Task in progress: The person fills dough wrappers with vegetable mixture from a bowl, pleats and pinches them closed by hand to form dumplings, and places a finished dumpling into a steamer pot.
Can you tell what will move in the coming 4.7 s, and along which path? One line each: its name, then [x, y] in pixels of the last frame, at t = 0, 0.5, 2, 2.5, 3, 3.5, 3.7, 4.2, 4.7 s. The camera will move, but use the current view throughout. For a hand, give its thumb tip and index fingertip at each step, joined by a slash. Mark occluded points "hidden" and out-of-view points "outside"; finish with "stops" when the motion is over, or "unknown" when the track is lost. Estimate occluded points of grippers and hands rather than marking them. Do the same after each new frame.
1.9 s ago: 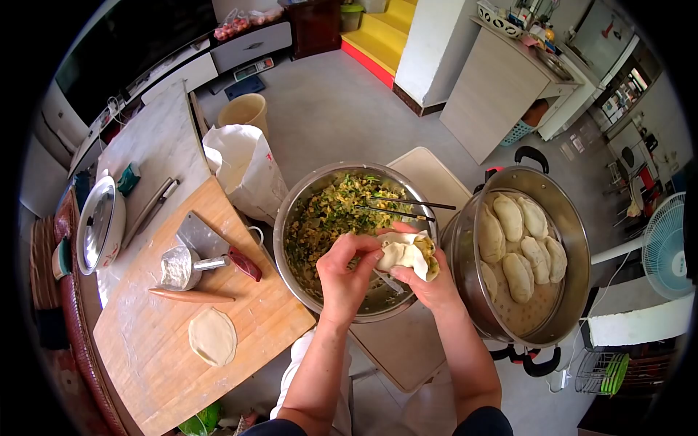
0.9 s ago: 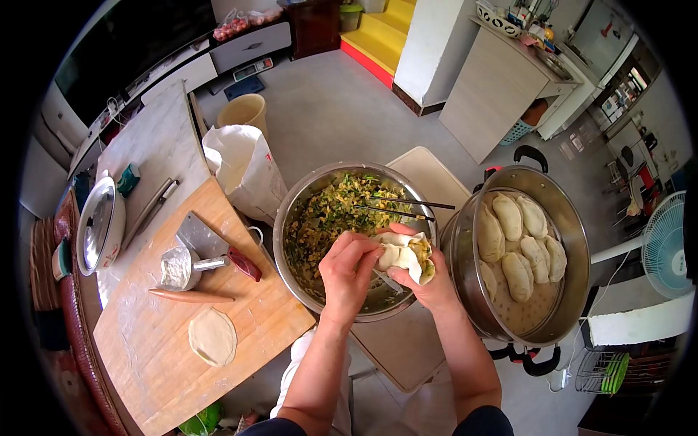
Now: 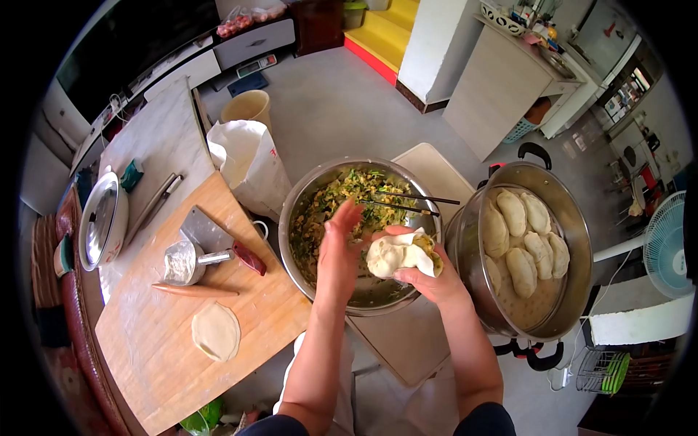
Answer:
vegetable-filled dumpling: [402, 255] [375, 254] [391, 247] [391, 251] [391, 250] [395, 251] [395, 252] [399, 259] [403, 260]
left hand: [328, 220]/[349, 201] [328, 227]/[374, 214] [388, 243]/[385, 213] [403, 284]/[409, 238] [409, 271]/[399, 230] [408, 269]/[408, 230] [408, 264]/[408, 230] [413, 273]/[411, 237] [419, 276]/[415, 240]
right hand: [396, 277]/[389, 229] [375, 280]/[363, 240] [395, 281]/[397, 240] [400, 287]/[400, 246] [404, 267]/[415, 241] [416, 257]/[421, 248] [416, 260]/[422, 246] [414, 265]/[411, 243] [425, 256]/[416, 242]

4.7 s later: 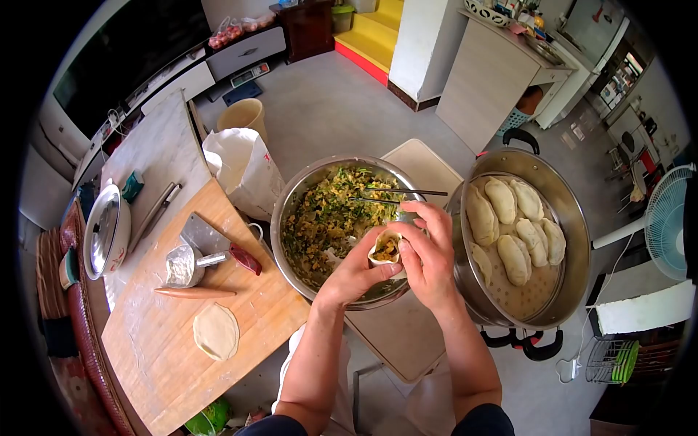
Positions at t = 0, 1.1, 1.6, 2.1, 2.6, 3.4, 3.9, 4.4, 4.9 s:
vegetable-filled dumpling: [385, 250] [387, 253] [390, 256] [391, 259] [387, 253] [382, 246] [382, 247] [371, 240] [381, 242]
left hand: [401, 265]/[398, 231] [404, 267]/[401, 235] [408, 275]/[403, 233] [405, 279]/[404, 241] [380, 249]/[392, 233] [385, 243]/[393, 229] [383, 244]/[393, 228] [355, 235]/[366, 215] [385, 253]/[377, 219]
right hand: [405, 244]/[394, 231] [404, 244]/[402, 237] [403, 247]/[402, 239] [401, 255]/[403, 251] [410, 248]/[408, 237] [399, 243]/[400, 232] [395, 245]/[397, 236] [379, 275]/[392, 204] [385, 266]/[385, 220]

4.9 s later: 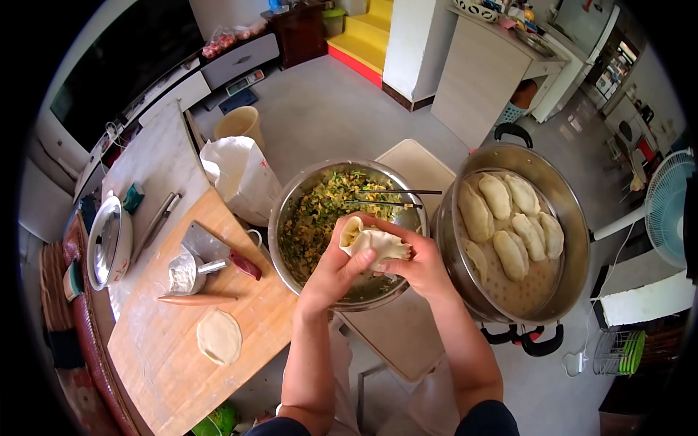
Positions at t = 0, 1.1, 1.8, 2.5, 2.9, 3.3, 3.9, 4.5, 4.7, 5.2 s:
left hand: [376, 254]/[368, 220] [350, 240]/[347, 233] [351, 252]/[348, 242] [362, 252]/[354, 236] [359, 250]/[351, 240] [358, 249]/[346, 220] [357, 245]/[352, 236] [365, 246]/[355, 219] [350, 252]/[346, 230] [352, 249]/[346, 238]

